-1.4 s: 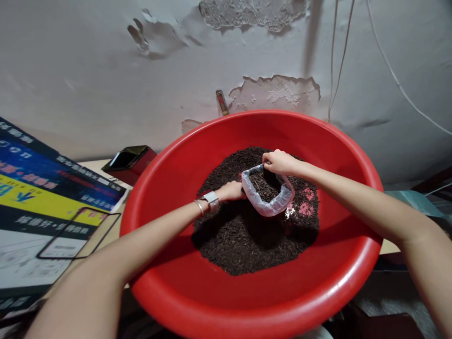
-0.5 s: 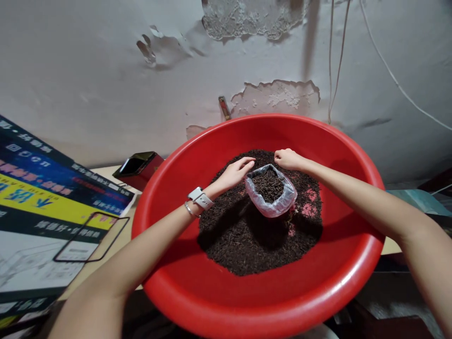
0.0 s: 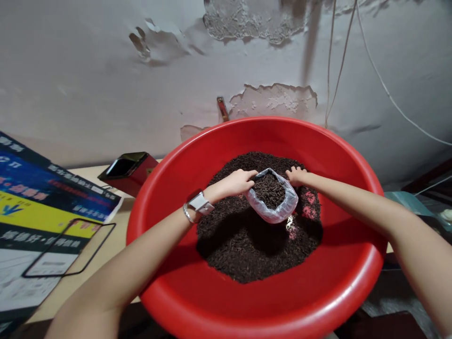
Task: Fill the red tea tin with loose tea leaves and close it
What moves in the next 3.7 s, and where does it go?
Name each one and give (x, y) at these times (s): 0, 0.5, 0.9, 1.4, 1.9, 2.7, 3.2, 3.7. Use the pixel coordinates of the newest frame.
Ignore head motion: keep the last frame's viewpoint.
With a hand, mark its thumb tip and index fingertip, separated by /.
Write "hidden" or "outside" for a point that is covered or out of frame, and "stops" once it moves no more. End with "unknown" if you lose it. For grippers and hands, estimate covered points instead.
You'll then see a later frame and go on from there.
left hand: (251, 181)/(259, 179) (253, 183)/(254, 180) (253, 183)/(255, 180) (254, 181)/(256, 177) (252, 176)/(252, 177) (243, 174)/(243, 174) (238, 170)/(243, 168) (258, 191)/(258, 172)
right hand: (285, 182)/(287, 174) (253, 174)/(248, 170) (273, 169)/(269, 162) unknown

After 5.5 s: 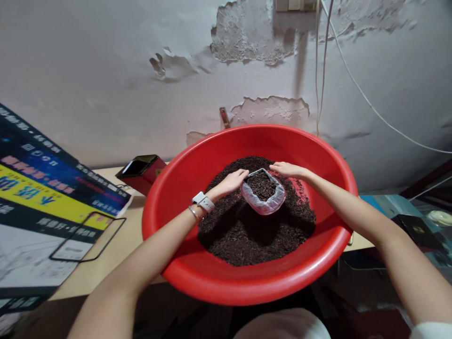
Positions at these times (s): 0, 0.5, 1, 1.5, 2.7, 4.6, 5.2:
clear plastic liner bag: (263, 192) (259, 188) (256, 183) (260, 173) (260, 174) (262, 189) (265, 189)
left hand: (249, 171)/(253, 175) (248, 173)/(246, 179) (247, 164)/(246, 166) (239, 152)/(240, 159) (253, 173)/(254, 179) (266, 179)/(263, 178) (264, 182)/(265, 186)
right hand: (274, 164)/(270, 167) (270, 171)/(267, 166) (265, 179)/(271, 171) (278, 162)/(279, 156) (274, 196)/(274, 195) (261, 179)/(257, 178) (265, 181)/(274, 190)

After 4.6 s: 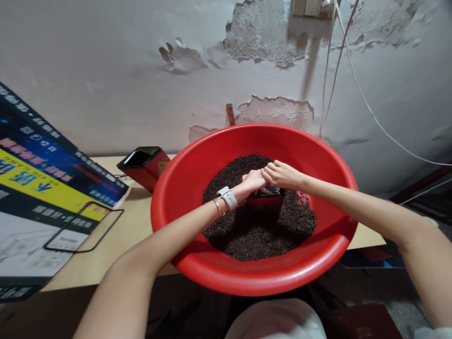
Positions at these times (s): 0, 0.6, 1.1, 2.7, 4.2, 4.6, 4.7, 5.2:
clear plastic liner bag: (268, 187) (271, 187) (272, 187) (287, 203) hidden hidden hidden hidden
black tin lid with gold emblem: hidden hidden hidden (434, 289) (267, 185) (260, 186) stops
left hand: (271, 178)/(268, 177) (270, 181)/(271, 185) (275, 186)/(277, 189) outside (260, 210)/(263, 169) (262, 179)/(262, 170) (260, 176)/(261, 170) (260, 175)/(259, 176)
right hand: (268, 178)/(263, 176) (271, 181)/(279, 189) (286, 155)/(283, 159) (431, 237)/(407, 211) (271, 179)/(274, 178) (263, 177)/(263, 172) (260, 178)/(259, 171) (260, 178)/(258, 173)

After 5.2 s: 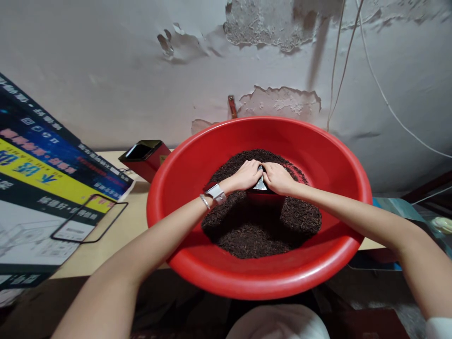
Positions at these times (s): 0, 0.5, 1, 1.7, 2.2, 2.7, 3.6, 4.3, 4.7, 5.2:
red tea tin: (263, 196) (263, 198) (264, 197) (264, 198) (267, 197) (265, 201) (262, 192) (397, 199) hidden (430, 235)
black tin lid with gold emblem: (261, 181) (261, 183) (261, 183) (260, 184) (262, 183) (266, 186) (262, 174) (422, 163) hidden outside
left hand: (262, 170)/(261, 171) (262, 171)/(262, 169) (261, 171)/(262, 172) (261, 171)/(264, 171) (263, 174)/(261, 172) (268, 182)/(263, 176) (259, 190)/(253, 165) unknown
right hand: (262, 172)/(260, 167) (261, 174)/(259, 167) (262, 174)/(258, 166) (262, 175)/(259, 166) (260, 182)/(258, 166) (269, 208)/(257, 170) (268, 191)/(264, 158) unknown

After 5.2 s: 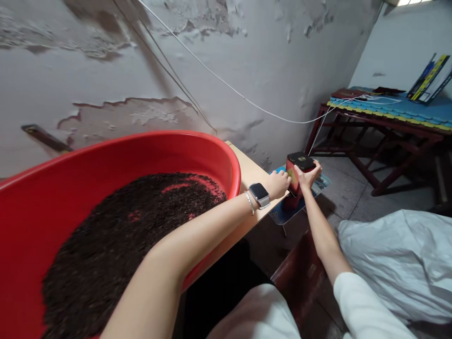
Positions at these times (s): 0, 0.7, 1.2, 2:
left hand: (287, 186)/(289, 184) (292, 199)/(291, 199) (295, 226)/(294, 222) (251, 261)/(259, 248)
right hand: (298, 165)/(314, 162) (291, 170)/(309, 166) (289, 175)/(306, 167) (288, 178)/(306, 169)

